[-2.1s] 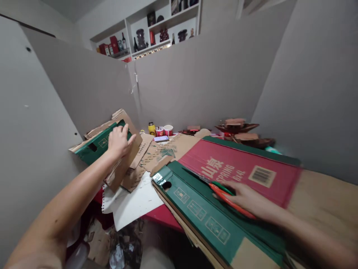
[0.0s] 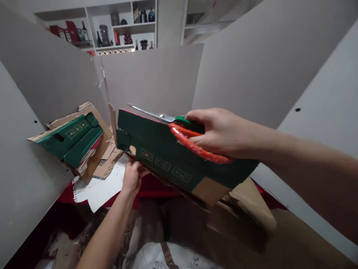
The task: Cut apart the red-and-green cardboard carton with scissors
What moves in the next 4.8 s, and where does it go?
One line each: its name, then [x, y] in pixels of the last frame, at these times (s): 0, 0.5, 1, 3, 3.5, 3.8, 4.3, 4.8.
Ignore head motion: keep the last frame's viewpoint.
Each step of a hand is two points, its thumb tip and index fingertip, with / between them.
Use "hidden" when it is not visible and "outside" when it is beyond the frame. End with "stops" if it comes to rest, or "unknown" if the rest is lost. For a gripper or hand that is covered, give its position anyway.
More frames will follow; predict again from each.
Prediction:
scissors with red and green handles: [179, 127] [224, 154] [268, 192] hidden [290, 210] [276, 244] [242, 268] [245, 245]
red-and-green cardboard carton: [182, 157] [182, 158] [187, 162] [187, 179] [185, 173] [186, 176] [188, 179] [194, 184]
left hand: [144, 163]/[142, 158] [144, 176]/[139, 171] [148, 182]/[140, 178] [170, 188]/[181, 170] [167, 170]/[176, 157] [168, 157]/[178, 143] [172, 142]/[180, 126] [183, 137]/[191, 125]
right hand: [181, 142]/[186, 138] [222, 167]/[216, 158] [251, 193]/[251, 192] unknown

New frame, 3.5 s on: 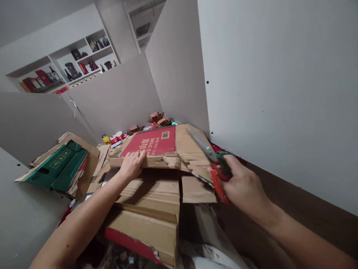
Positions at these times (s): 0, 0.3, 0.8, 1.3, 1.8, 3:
scissors with red and green handles: [214, 164] [191, 190] [182, 219] [188, 202] [181, 194] [212, 190]
red-and-green cardboard carton: [157, 164] [155, 167] [155, 168] [155, 170] [153, 172] [160, 168]
left hand: [139, 167]/[145, 153] [135, 156]/[140, 142] [131, 143]/[134, 128] [134, 137]/[135, 126] [133, 137]/[134, 128] [145, 172]/[144, 169]
right hand: [211, 167]/[214, 163] [204, 187]/[200, 189] [205, 219]/[185, 211] [210, 205]/[199, 205] [193, 198]/[187, 197] [205, 181]/[210, 209]

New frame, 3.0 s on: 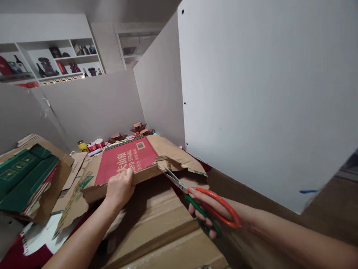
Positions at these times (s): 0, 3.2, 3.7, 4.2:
scissors with red and green handles: [193, 194] hidden [131, 248] outside
red-and-green cardboard carton: [145, 176] [132, 191] [122, 194] [124, 202]
left hand: [130, 181]/[130, 177] [88, 237]/[96, 227] [94, 243]/[98, 231] [94, 262]/[97, 245]

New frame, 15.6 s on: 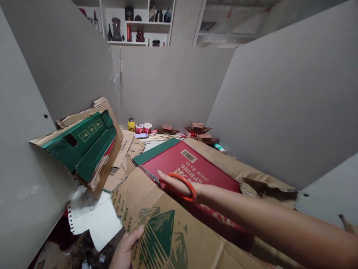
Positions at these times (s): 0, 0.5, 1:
scissors with red and green handles: [173, 184] [169, 183] [165, 182]
left hand: [146, 224]/[146, 213] [145, 226]/[148, 211] [135, 232]/[143, 219]

